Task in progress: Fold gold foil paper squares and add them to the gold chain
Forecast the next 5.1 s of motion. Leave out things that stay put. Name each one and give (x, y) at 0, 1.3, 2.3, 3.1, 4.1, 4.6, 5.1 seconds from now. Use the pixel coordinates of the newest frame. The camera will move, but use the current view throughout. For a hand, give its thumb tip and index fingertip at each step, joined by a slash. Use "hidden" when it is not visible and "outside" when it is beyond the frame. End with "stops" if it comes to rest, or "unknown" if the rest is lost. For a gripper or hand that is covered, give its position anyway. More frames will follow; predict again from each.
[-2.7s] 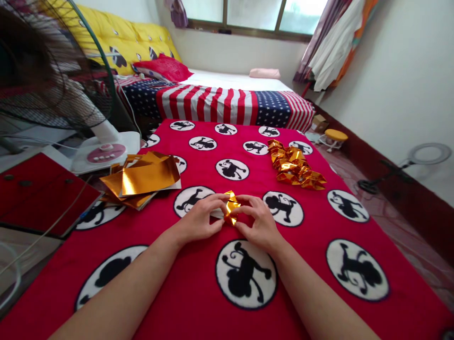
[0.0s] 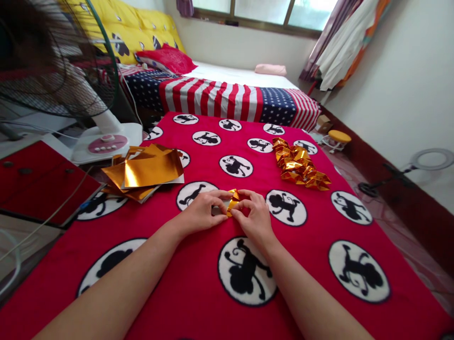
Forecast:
folded gold foil paper piece: (232, 202) (231, 203) (226, 203) (230, 211) stops
left hand: (227, 216)/(230, 217) (227, 212)/(233, 214) (217, 205)/(225, 207) (229, 220)/(233, 222) (223, 219)/(222, 223) (223, 219)/(220, 222) (225, 218)/(230, 216)
right hand: (234, 209)/(233, 211) (237, 208)/(230, 211) (233, 215)/(228, 215) (234, 217)/(233, 215) (239, 221)/(234, 221) stops

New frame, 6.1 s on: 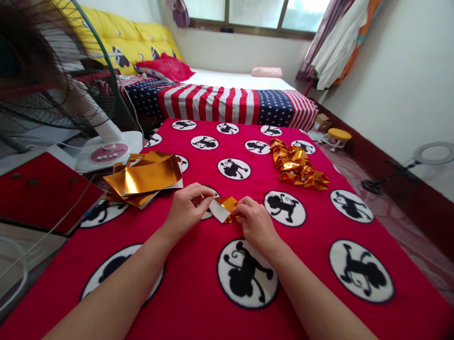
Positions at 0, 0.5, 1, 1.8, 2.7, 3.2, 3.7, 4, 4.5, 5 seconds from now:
left hand: (213, 199)/(215, 197) (215, 211)/(223, 203) (222, 212)/(226, 210) (217, 217)/(225, 214) (222, 207)/(222, 210) (222, 204)/(220, 208) (223, 204)/(218, 207) (224, 206)/(218, 204) (222, 207)/(219, 206) (224, 203)/(222, 201)
right hand: (240, 217)/(231, 218) (246, 211)/(235, 218) (244, 211)/(234, 218) (244, 220)/(234, 219) (241, 210)/(237, 213) (241, 209)/(238, 210) (241, 209)/(240, 209) (241, 209)/(240, 205) (238, 210)/(237, 207) (234, 203)/(234, 202)

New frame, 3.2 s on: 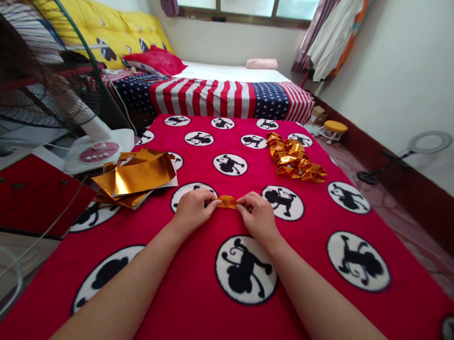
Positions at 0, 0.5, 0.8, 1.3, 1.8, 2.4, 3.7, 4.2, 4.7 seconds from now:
folded gold foil paper piece: (227, 202) (226, 202) (227, 202) (225, 203) (225, 200) (225, 197) (223, 200) (228, 195) (225, 192)
left hand: (219, 201)/(217, 205) (219, 201)/(215, 204) (221, 203)/(215, 201) (219, 204)/(216, 203) (220, 199)/(218, 197) (220, 196)/(220, 197) (221, 195)/(223, 197) (221, 193)/(215, 208) (215, 190)/(208, 206)
right hand: (239, 205)/(235, 206) (239, 205)/(237, 205) (239, 205)/(237, 201) (235, 206)/(235, 204) (231, 199)/(231, 199) (233, 196)/(232, 197) (228, 194)/(226, 199) (236, 191)/(233, 197) (234, 191)/(232, 191)

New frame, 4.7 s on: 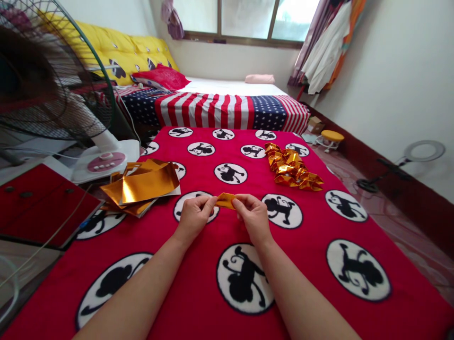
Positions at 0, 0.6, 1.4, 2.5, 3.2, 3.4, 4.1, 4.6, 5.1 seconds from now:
folded gold foil paper piece: (226, 200) (225, 209) (225, 214) (225, 203) stops
left hand: (216, 198)/(210, 214) (222, 203)/(217, 216) (225, 205)/(224, 213) (223, 207)/(224, 199) (219, 201)/(222, 198) (221, 205)/(222, 198) (219, 198)/(218, 208) stops
right hand: (234, 199)/(233, 199) (229, 202)/(231, 208) (226, 205)/(228, 213) (236, 199)/(238, 199) (232, 201)/(231, 201) (232, 200)/(232, 203) (237, 198)/(236, 195) (238, 198)/(236, 199) (238, 199)/(238, 199)

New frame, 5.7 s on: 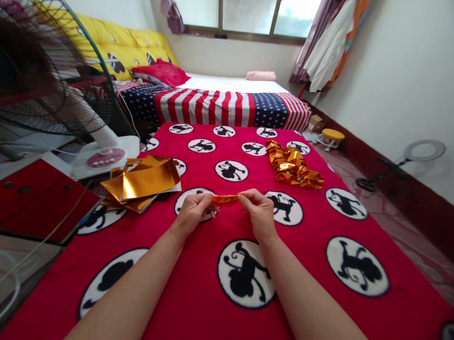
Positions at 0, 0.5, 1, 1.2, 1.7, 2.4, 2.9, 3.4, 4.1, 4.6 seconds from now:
left hand: (215, 194)/(220, 209) (215, 191)/(221, 194) (217, 195)/(220, 192) (216, 196)/(219, 191) (212, 198)/(218, 191) (216, 201)/(219, 195) (215, 199)/(214, 204) (218, 199)/(215, 205) stops
right hand: (239, 196)/(239, 196) (239, 195)/(239, 192) (237, 196)/(237, 193) (236, 196)/(236, 194) (233, 201)/(232, 197) (236, 201)/(231, 202) stops

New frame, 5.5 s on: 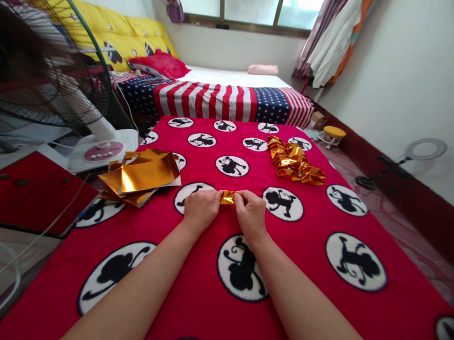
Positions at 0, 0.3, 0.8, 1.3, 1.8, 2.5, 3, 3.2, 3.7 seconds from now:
right hand: (238, 194)/(232, 199) (238, 191)/(234, 201) (231, 191)/(233, 200) (232, 193)/(232, 204) (234, 192)/(232, 208) (232, 193)/(231, 208) (232, 193)/(230, 208) (232, 194)/(231, 208) (235, 189)/(236, 194)

